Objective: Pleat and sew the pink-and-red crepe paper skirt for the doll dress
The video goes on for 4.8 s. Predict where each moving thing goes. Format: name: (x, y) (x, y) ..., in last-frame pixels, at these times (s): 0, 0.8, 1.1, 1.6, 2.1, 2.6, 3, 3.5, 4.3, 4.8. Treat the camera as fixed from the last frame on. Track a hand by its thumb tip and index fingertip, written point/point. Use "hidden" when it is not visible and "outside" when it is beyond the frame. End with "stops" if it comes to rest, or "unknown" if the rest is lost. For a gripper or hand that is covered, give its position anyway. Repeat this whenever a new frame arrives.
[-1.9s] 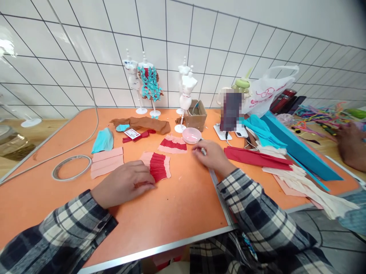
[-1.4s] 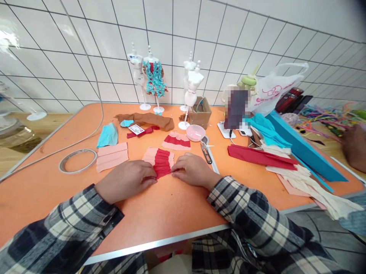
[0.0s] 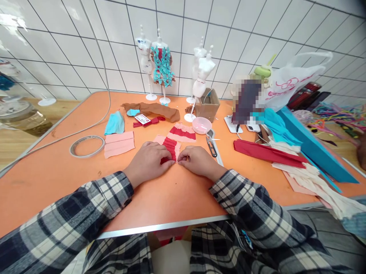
pink-and-red pleated crepe paper skirt panel: (169, 149) (169, 174) (168, 178) stops
left hand: (175, 161)/(170, 160) (170, 160)/(166, 156) (167, 158)/(166, 158) (175, 157)/(173, 157) (175, 156)/(175, 157) (173, 157)/(175, 161) (172, 158)/(175, 161) (164, 154)/(163, 153) (159, 159)/(167, 163) (163, 159)/(167, 160)
right hand: (181, 161)/(179, 162) (181, 157)/(180, 153) (184, 156)/(182, 151) (184, 159)/(182, 158) (184, 157)/(182, 159) (183, 158)/(182, 160) (185, 156)/(178, 154) (187, 158)/(178, 160) (187, 159)/(179, 161) (181, 159)/(174, 161)

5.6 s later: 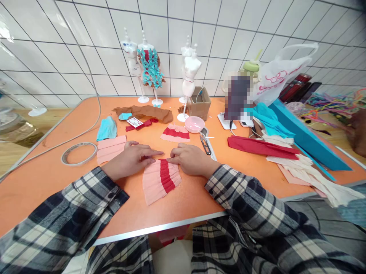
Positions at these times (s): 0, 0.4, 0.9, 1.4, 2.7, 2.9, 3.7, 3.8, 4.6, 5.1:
thin white adhesive tape strip: (210, 138) (210, 138) (204, 135) (207, 137) (167, 156) (167, 156) (168, 140) (174, 145) hidden hidden
left hand: (153, 159)/(160, 157) (150, 161)/(160, 163) (148, 150)/(154, 150) (159, 176)/(158, 177) (163, 154)/(165, 158) (164, 156)/(167, 157) (167, 163)/(168, 137) (171, 169)/(172, 141) (170, 164)/(167, 134) (170, 166)/(166, 134)
right hand: (177, 161)/(170, 163) (181, 158)/(169, 159) (206, 136)/(202, 135) (214, 136)/(212, 135) (170, 157)/(166, 153) (169, 156)/(169, 156) (175, 145)/(186, 120) (174, 145)/(183, 125) (211, 138)/(214, 121) (210, 141)/(213, 126)

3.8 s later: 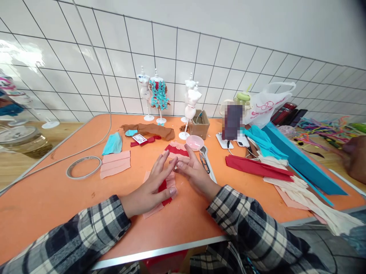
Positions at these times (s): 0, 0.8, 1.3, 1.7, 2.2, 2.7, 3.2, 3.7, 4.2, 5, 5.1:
thin white adhesive tape strip: (176, 163) hidden hidden hidden (168, 173) (166, 175) (163, 171) (170, 174) (170, 174) (170, 177) (170, 177)
left hand: (173, 187)/(175, 159) (171, 181)/(171, 152) (172, 183)/(170, 152) (173, 186)/(176, 159) (169, 172)/(171, 177) (169, 174)/(168, 181) (165, 170)/(169, 176) (169, 175)/(171, 181) (169, 178)/(173, 183) stops
right hand: (177, 163)/(185, 144) (211, 156)/(214, 141) (210, 160)/(213, 145) (208, 163)/(215, 145) (181, 167)/(175, 158) (181, 176)/(166, 175) (181, 175)/(164, 170) (176, 173)/(173, 174) (175, 174)/(172, 174) (175, 177)/(171, 178) (174, 177)/(170, 178)

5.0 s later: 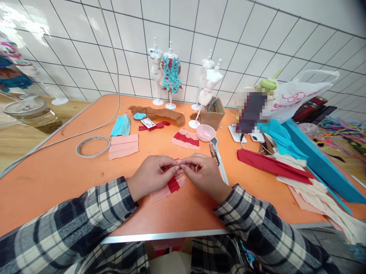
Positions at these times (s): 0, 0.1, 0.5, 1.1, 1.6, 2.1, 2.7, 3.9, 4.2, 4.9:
thin white adhesive tape strip: (180, 165) (180, 165) (178, 165) (179, 170) (182, 166) (183, 162) (182, 161) (170, 150) (174, 142) (182, 158)
left hand: (177, 168)/(181, 171) (177, 167)/(179, 171) (177, 167)/(179, 170) (176, 172)/(176, 178) (181, 169)/(183, 173) (182, 164)/(183, 168) (180, 163)/(181, 167) (169, 148)/(166, 150) (170, 150)/(172, 146) (177, 159)/(180, 160)
right hand: (184, 165)/(179, 166) (182, 166)/(179, 166) (182, 167)/(177, 166) (182, 169)/(180, 170) (183, 167)/(182, 168) (185, 163)/(182, 165) (183, 159)/(183, 160) (189, 160)/(182, 146) (188, 159)/(190, 134) (183, 159)/(192, 132)

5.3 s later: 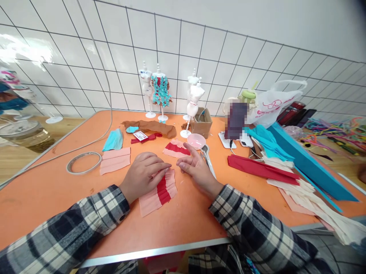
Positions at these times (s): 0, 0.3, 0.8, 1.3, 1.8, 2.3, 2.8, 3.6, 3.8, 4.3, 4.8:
right hand: (178, 164)/(182, 144) (192, 162)/(187, 142) (182, 171)/(173, 171) (178, 172)/(171, 174) (179, 175)/(171, 174) (181, 176)/(171, 173) (181, 177)/(171, 174) (179, 174)/(171, 174) stops

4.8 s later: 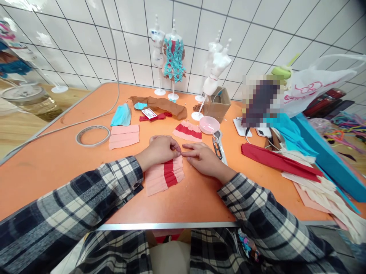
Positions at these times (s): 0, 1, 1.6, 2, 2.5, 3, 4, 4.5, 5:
left hand: (179, 152)/(180, 153) (180, 151)/(178, 151) (177, 152)/(177, 152) (175, 151)/(175, 152) (173, 152)/(175, 152) (171, 153)/(174, 155) (165, 156)/(168, 157) (160, 155)/(161, 156) (161, 148)/(165, 150)
right hand: (188, 157)/(179, 155) (183, 152)/(181, 151) (185, 153)/(183, 153) (184, 153)/(180, 152) (187, 154)/(179, 154) (194, 151)/(181, 149) (187, 154)/(175, 150) (188, 155)/(175, 154) (226, 139)/(222, 141)

